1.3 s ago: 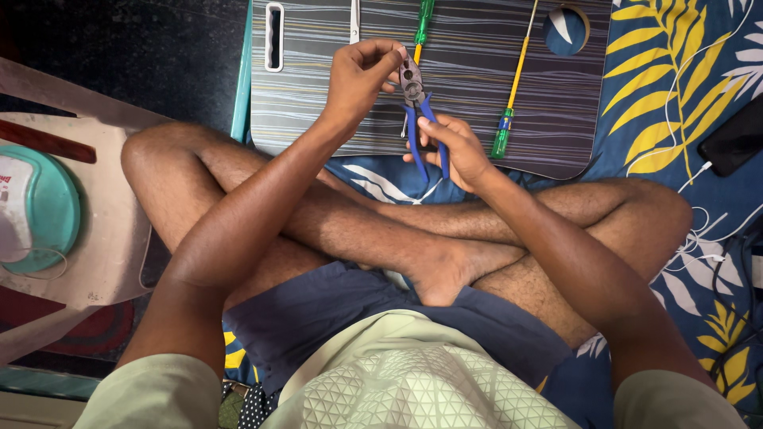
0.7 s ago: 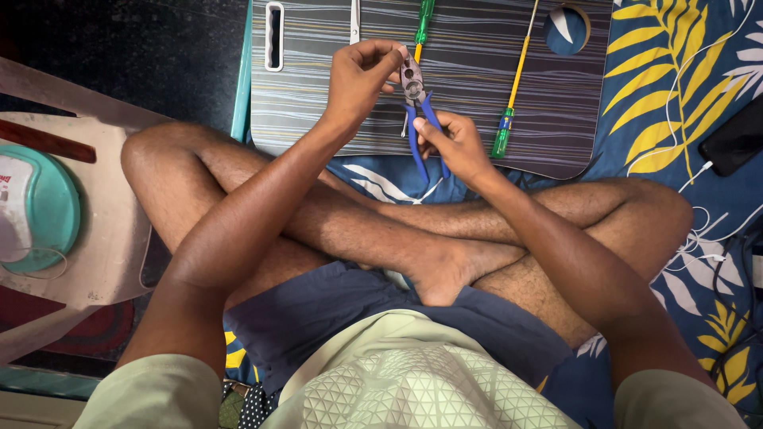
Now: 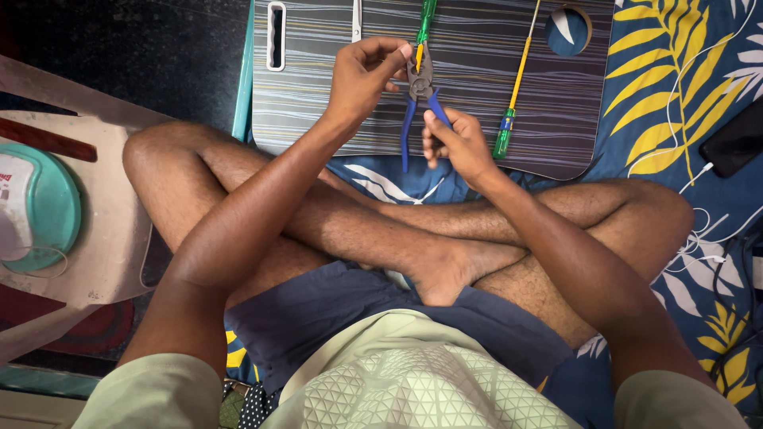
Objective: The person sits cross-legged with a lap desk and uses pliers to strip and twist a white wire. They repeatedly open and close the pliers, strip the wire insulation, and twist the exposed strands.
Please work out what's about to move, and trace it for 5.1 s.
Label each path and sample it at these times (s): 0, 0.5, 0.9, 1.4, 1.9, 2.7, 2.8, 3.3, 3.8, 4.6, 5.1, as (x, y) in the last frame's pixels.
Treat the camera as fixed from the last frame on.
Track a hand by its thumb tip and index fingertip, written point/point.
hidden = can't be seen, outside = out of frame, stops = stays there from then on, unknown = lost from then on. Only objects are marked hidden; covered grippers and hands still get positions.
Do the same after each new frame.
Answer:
blue-handled pliers: (421, 98) (465, 67) (465, 71) (467, 65) (467, 67) (467, 66) (465, 65) (461, 53) (462, 64) (460, 64) (455, 67)
left hand: (407, 49)/(411, 49) (440, 113)/(435, 118) (447, 120)/(450, 124) (447, 116)/(450, 121) (448, 114)/(449, 119) (448, 115)/(447, 121) (446, 113)/(449, 115) (442, 103)/(442, 108) (444, 109)/(448, 113) (444, 110)/(449, 111) (442, 113)/(445, 116)
right hand: (429, 114)/(428, 134) (481, 80)/(470, 112) (481, 81)/(469, 114) (485, 76)/(474, 111) (485, 74)/(475, 110) (482, 77)/(471, 111) (477, 78)/(463, 111) (477, 78)/(471, 88) (456, 94)/(456, 98) (454, 100)/(455, 94) (451, 105)/(452, 98)

